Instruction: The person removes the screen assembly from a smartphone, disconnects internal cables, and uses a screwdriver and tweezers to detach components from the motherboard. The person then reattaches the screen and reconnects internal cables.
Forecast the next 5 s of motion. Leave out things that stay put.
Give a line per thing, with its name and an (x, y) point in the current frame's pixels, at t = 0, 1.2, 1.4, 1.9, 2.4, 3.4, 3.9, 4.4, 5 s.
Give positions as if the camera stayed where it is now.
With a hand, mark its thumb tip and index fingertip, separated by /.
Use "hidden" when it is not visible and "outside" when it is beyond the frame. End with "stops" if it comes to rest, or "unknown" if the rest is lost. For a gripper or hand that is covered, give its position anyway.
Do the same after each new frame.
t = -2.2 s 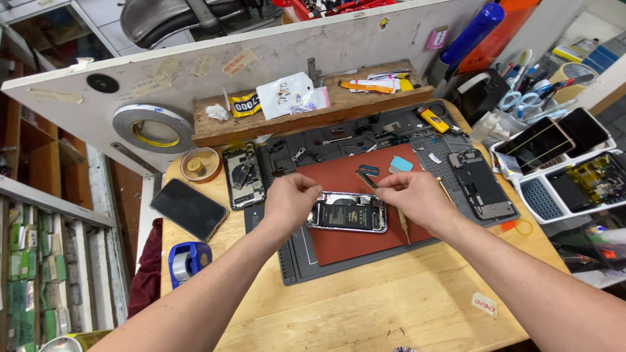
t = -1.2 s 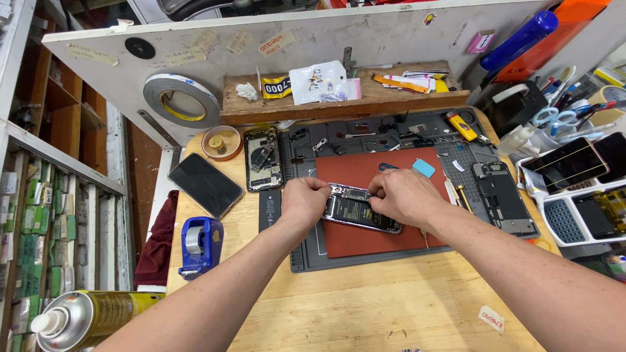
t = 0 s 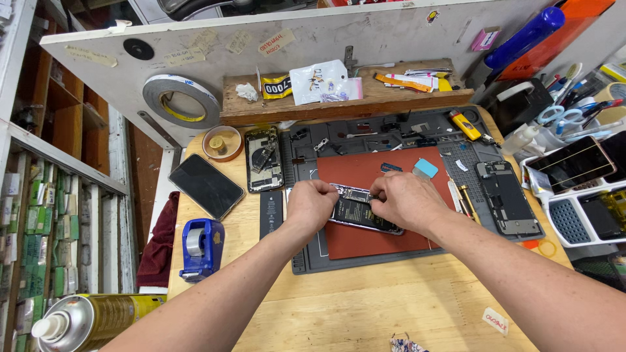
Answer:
left hand: (335, 195)/(336, 196) (338, 198)/(336, 194) (337, 198)/(335, 193) (340, 199)/(336, 191) (338, 197)/(336, 189) (340, 201)/(335, 193) (340, 200)/(337, 195) (339, 199)/(338, 197) (350, 200)/(344, 186)

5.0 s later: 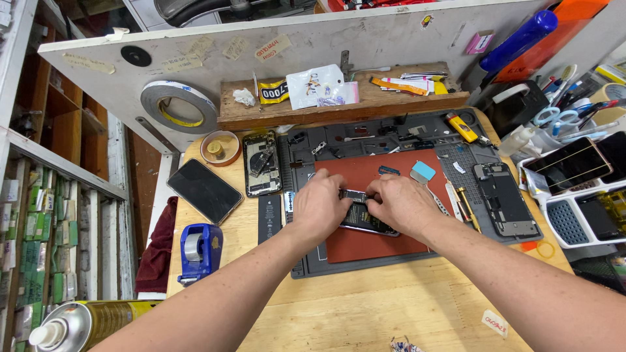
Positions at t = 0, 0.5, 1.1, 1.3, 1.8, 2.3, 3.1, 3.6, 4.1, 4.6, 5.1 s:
small phone logic board: (356, 197) (367, 198) stops
perforated metal pry tool: (437, 201) (437, 194) (437, 185) (411, 214) (393, 213) (391, 213) (389, 215) (388, 214) (389, 215) (438, 195) (458, 201)
left hand: (348, 202)/(343, 188) (355, 201)/(355, 195) stops
right hand: (371, 203)/(372, 196) (410, 191)/(412, 180) (438, 197)/(438, 189) (413, 218)/(408, 208) (399, 219)/(394, 208) (394, 219)/(390, 209) (391, 219)/(388, 212) (392, 217)/(388, 207) (390, 217)/(387, 208) (435, 196)/(438, 189) (459, 220)/(461, 199)

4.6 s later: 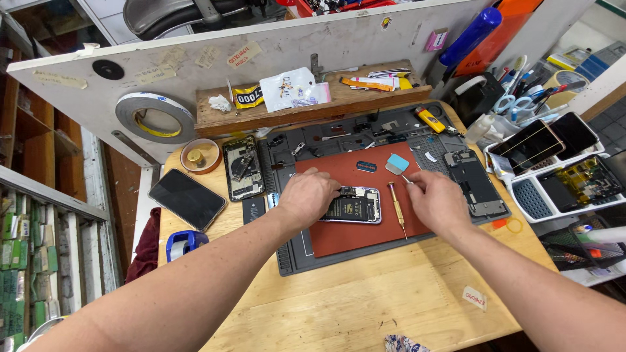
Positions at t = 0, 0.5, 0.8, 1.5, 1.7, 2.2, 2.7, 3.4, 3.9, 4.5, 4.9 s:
perforated metal pry tool: (407, 180) (425, 185) (429, 192) stops
metal tweezers: (433, 187) (431, 183) (429, 180) (426, 179) (404, 180) (363, 202) (361, 202) (363, 203) (364, 204) (365, 206) (368, 200)
right hand: (410, 185)/(413, 179) (435, 207)/(435, 187) (431, 204)/(440, 193) (438, 190)/(436, 180) (418, 190)/(416, 184) (375, 210)/(374, 204) (371, 213)/(371, 205) (377, 212)/(377, 207) (377, 214)/(375, 207) (379, 217)/(376, 207) (380, 209)/(379, 200)

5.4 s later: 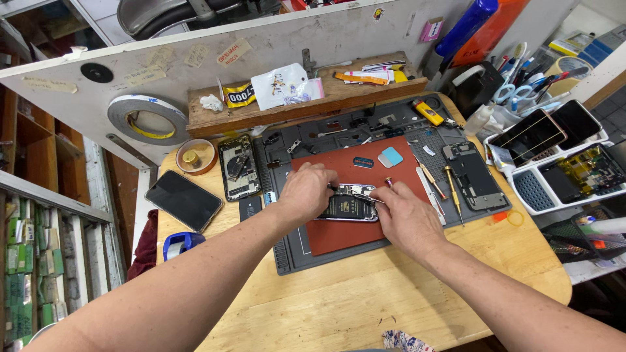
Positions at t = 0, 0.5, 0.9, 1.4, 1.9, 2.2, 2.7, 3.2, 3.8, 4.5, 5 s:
right hand: (380, 208)/(375, 197) (377, 204)/(375, 196) (377, 204)/(376, 196) (367, 210)/(366, 199) (370, 210)/(370, 200) (369, 209)/(367, 200) (367, 206)/(364, 196) (369, 208)/(364, 197) (368, 212)/(368, 199) (371, 209)/(370, 193) (365, 202)/(369, 194)

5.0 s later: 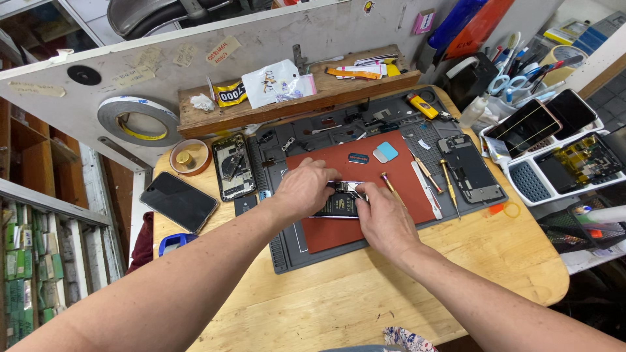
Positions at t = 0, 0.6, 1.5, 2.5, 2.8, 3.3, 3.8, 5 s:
metal tweezers: (357, 194) (357, 194) (356, 194) (356, 196) (358, 186) (351, 180) (354, 179) (356, 183)
right hand: (359, 201)/(363, 192) (363, 202)/(364, 193) (361, 200)/(364, 194) (364, 204)/(366, 197) (365, 191)/(364, 187) (362, 176)/(355, 174) (362, 175)/(357, 174) (366, 183)/(361, 179)

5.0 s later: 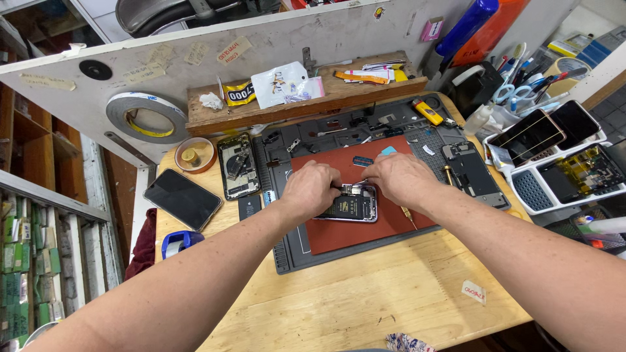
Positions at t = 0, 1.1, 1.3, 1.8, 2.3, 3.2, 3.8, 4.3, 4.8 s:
metal tweezers: (360, 183) (363, 195) (360, 199) (358, 202) (354, 202) (354, 201) (353, 201) (356, 199) (364, 193)
right hand: (371, 183)/(365, 179) (376, 200)/(372, 195) (372, 206)/(370, 200) (365, 209)/(365, 202) (363, 212)/(360, 204) (363, 211)/(363, 203) (363, 216)/(361, 203) (366, 213)/(365, 202) (372, 199)/(371, 192)

